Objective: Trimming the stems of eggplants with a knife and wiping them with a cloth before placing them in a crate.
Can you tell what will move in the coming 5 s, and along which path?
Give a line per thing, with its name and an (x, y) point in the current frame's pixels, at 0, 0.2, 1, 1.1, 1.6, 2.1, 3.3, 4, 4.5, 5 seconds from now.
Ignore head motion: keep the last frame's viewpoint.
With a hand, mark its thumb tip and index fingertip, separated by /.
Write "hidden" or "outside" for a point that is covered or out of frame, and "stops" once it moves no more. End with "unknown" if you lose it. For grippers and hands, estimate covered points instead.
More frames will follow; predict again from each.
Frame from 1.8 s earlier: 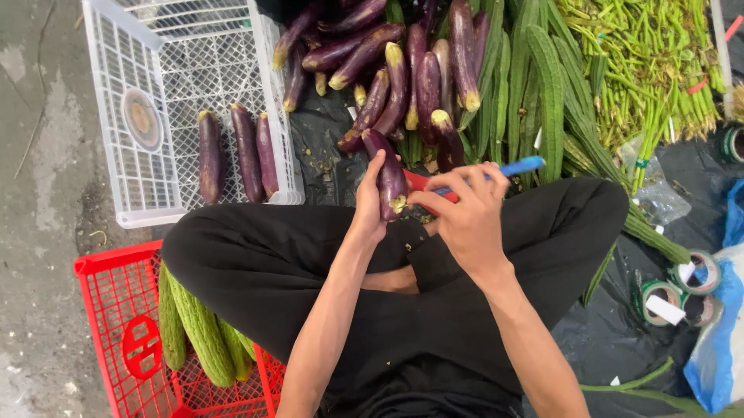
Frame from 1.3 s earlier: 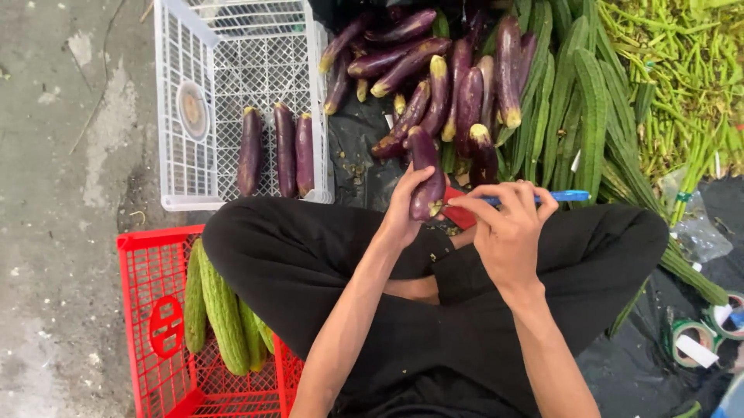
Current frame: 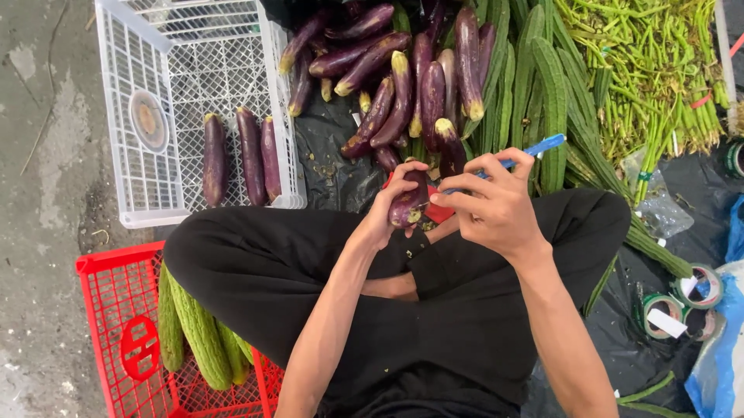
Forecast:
purple eggplant: (409, 200) (409, 201) (405, 191) (402, 185) (399, 183) stops
blue utility knife: (500, 166) (497, 168) (501, 180) (499, 187) (498, 188) (501, 192) (492, 221) (493, 208) (479, 206) (494, 214)
left hand: (413, 183)/(424, 164) (413, 185)/(423, 168) (406, 183)/(415, 160) (398, 182)/(411, 159) (396, 175)/(403, 152) (397, 174)/(403, 149) (386, 173)/(388, 144) (380, 175)/(387, 146) (387, 174)/(391, 144) (387, 174)/(393, 143)
right hand: (459, 177)/(442, 204) (460, 179)/(441, 206) (461, 191)/(440, 211) (463, 197)/(444, 217) (463, 186)/(436, 197) (469, 192)/(437, 201) (449, 192)/(429, 209) (449, 180)/(437, 203) (426, 196)/(428, 211) (459, 198)/(437, 193)

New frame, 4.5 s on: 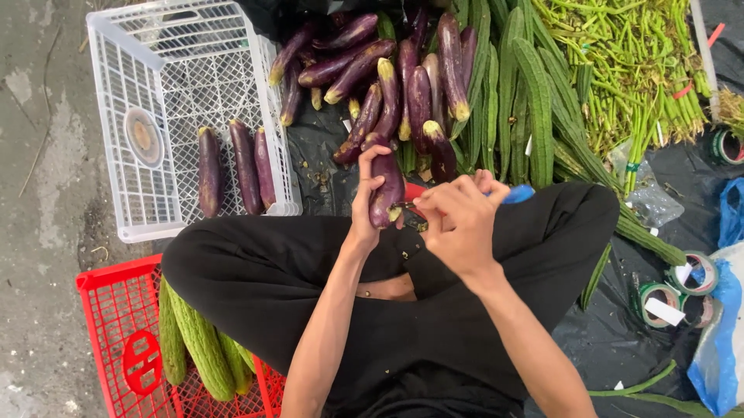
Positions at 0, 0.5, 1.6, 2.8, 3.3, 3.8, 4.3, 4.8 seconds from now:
blue utility knife: (471, 202) (484, 209) (480, 209) (470, 201) (480, 209) (475, 209) (488, 209) (479, 206)
right hand: (419, 195)/(421, 209) (450, 195)/(428, 191) (448, 195)/(424, 210) (437, 197)/(425, 218) (435, 201)/(432, 216) (430, 203)/(433, 204) (430, 202)/(445, 205) (429, 205)/(448, 196)

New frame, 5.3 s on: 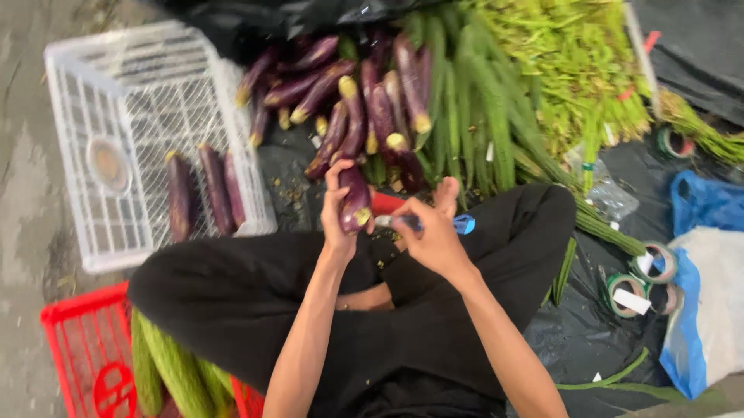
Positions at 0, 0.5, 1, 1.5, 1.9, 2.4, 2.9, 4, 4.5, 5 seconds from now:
blue utility knife: (425, 223) (437, 216) (436, 209) (440, 213) (445, 215) (447, 217) (444, 220) (449, 219) (442, 223) (436, 216)
left hand: (343, 188)/(346, 160) (342, 186)/(343, 159) (356, 191)/(358, 165) (353, 194)/(357, 166) (355, 194)/(357, 166) (362, 197)/(365, 169) (357, 196)/(359, 167) (356, 196)/(357, 168) (360, 196)/(365, 168) (353, 218)/(344, 167)
right hand: (396, 230)/(398, 226) (392, 202)/(387, 205) (401, 197)/(392, 216) (409, 208)/(411, 214) (422, 203)/(399, 217) (412, 208)/(410, 225) (417, 209)/(395, 225) (413, 216)/(402, 217) (414, 214)/(400, 227) (417, 207)/(431, 202)

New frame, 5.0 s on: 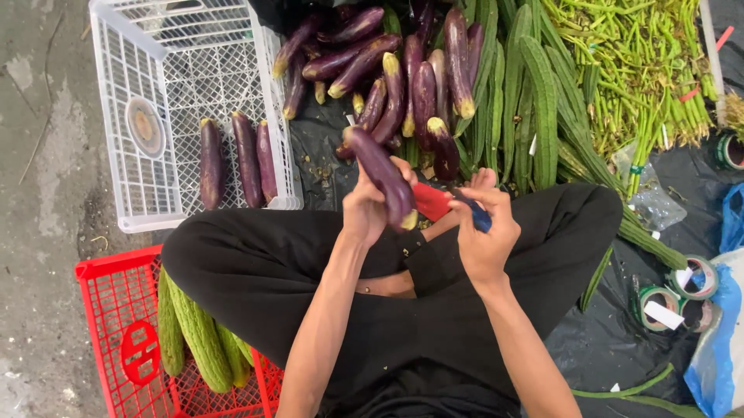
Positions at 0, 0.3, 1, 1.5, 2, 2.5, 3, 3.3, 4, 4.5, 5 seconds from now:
purple eggplant: (384, 175) (371, 185) (356, 184) (355, 190) (363, 187) (362, 183) (371, 185) (361, 181) (348, 176) (343, 173) (354, 175)
blue utility knife: (468, 207) (467, 203) (455, 232) (462, 246) (459, 227) (470, 229) (472, 209) (478, 218) (475, 212) stops
red cloth: (431, 201) (431, 201) (431, 201) (431, 201) (431, 201) (431, 201) (431, 201) (431, 201) (431, 201) (431, 201) (413, 180)
left hand: (381, 202)/(375, 149) (372, 211)/(365, 170) (346, 210)/(343, 172) (341, 217)/(338, 178) (341, 208)/(350, 168) (345, 207)/(355, 168) (352, 206)/(369, 168) (351, 205)/(361, 165) (345, 202)/(348, 161) (353, 192)/(343, 156) (358, 182)/(353, 153)
right hand: (449, 196)/(464, 191) (452, 191)/(467, 189) (405, 217)/(413, 217) (404, 219)/(411, 222) (409, 230)/(410, 234) (407, 217)/(413, 216) (412, 222)/(417, 223) (416, 216)/(423, 219) (424, 203)/(429, 200) (405, 245)/(423, 261) (417, 206)/(406, 182)

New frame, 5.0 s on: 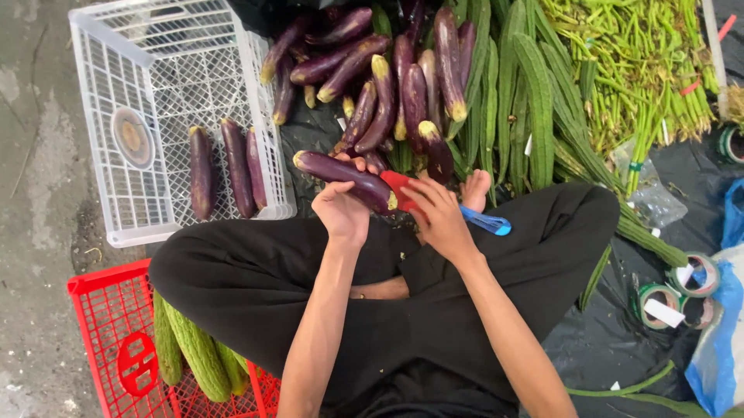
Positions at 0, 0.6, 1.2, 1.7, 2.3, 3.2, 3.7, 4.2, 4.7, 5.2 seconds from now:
purple eggplant: (346, 180) (361, 196) (353, 193) (371, 196) (377, 182) (408, 221) (412, 160) (387, 185) (393, 172) (387, 181)
blue utility knife: (467, 215) (492, 200) (449, 187) (474, 165) (458, 178) (476, 159) (467, 162) stops
red cloth: (402, 189) (437, 202) (381, 218) (457, 198) (418, 205) (466, 191) (444, 195) (436, 201) (432, 198) (438, 202)
left hand: (351, 187)/(345, 157) (347, 171)/(356, 167) (349, 177)/(358, 184) (355, 170)/(369, 167) (379, 169)/(372, 153) (424, 202)/(413, 200) (429, 176)/(395, 136) (419, 200)/(371, 161) (401, 195)/(386, 156) (385, 205)/(404, 166)
right hand: (412, 209)/(400, 185) (423, 211)/(437, 192) (379, 225)/(384, 212) (467, 190)/(461, 186) (432, 186)/(416, 183) (436, 185)/(435, 177) (437, 177)/(422, 181) (426, 182)/(423, 192) (420, 190)/(421, 183) (420, 187)/(417, 178)

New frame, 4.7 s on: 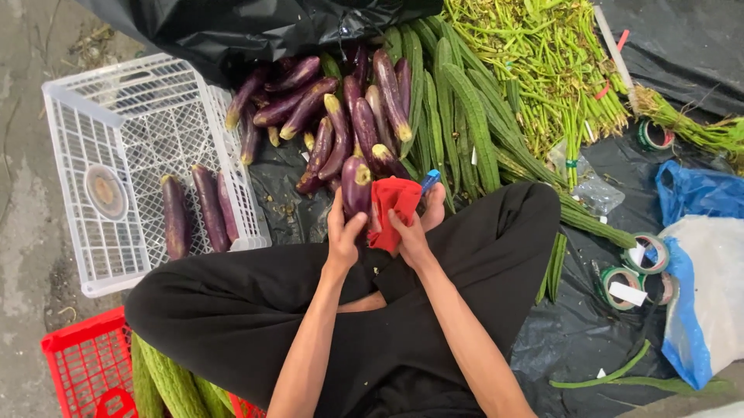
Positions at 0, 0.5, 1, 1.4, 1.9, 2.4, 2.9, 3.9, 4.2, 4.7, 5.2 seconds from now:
purple eggplant: (356, 192) (350, 200) (366, 188) (377, 198) (392, 255) (408, 237) (407, 231) (381, 225) (387, 232) (366, 230) (372, 236)
blue utility knife: (428, 182) (427, 182) (435, 175) (431, 188) (429, 181) (430, 188) (427, 189) (436, 189) (440, 192) (430, 207) (429, 204)
red cloth: (393, 211) (397, 211) (404, 208) (400, 220) (425, 222) (431, 221) (437, 216) (404, 217) (417, 236) (410, 249) (401, 238)
left hand: (366, 212)/(348, 178) (350, 222)/(365, 185) (382, 205)/(355, 181) (395, 212)/(374, 201) (416, 252)/(415, 242) (416, 255)/(402, 238) (417, 243)/(393, 236) (364, 238)/(364, 214) (368, 238)/(374, 211) (347, 234)/(362, 213) (355, 247)/(355, 232)
right hand: (388, 208)/(390, 202) (385, 204)/(383, 197) (423, 190)/(409, 183) (451, 187)/(409, 185) (452, 203)/(427, 213) (430, 195)/(435, 220) (442, 183)/(438, 197) (399, 252)/(380, 200) (426, 188)/(426, 207) (412, 247)/(391, 237) (388, 260)/(367, 216)

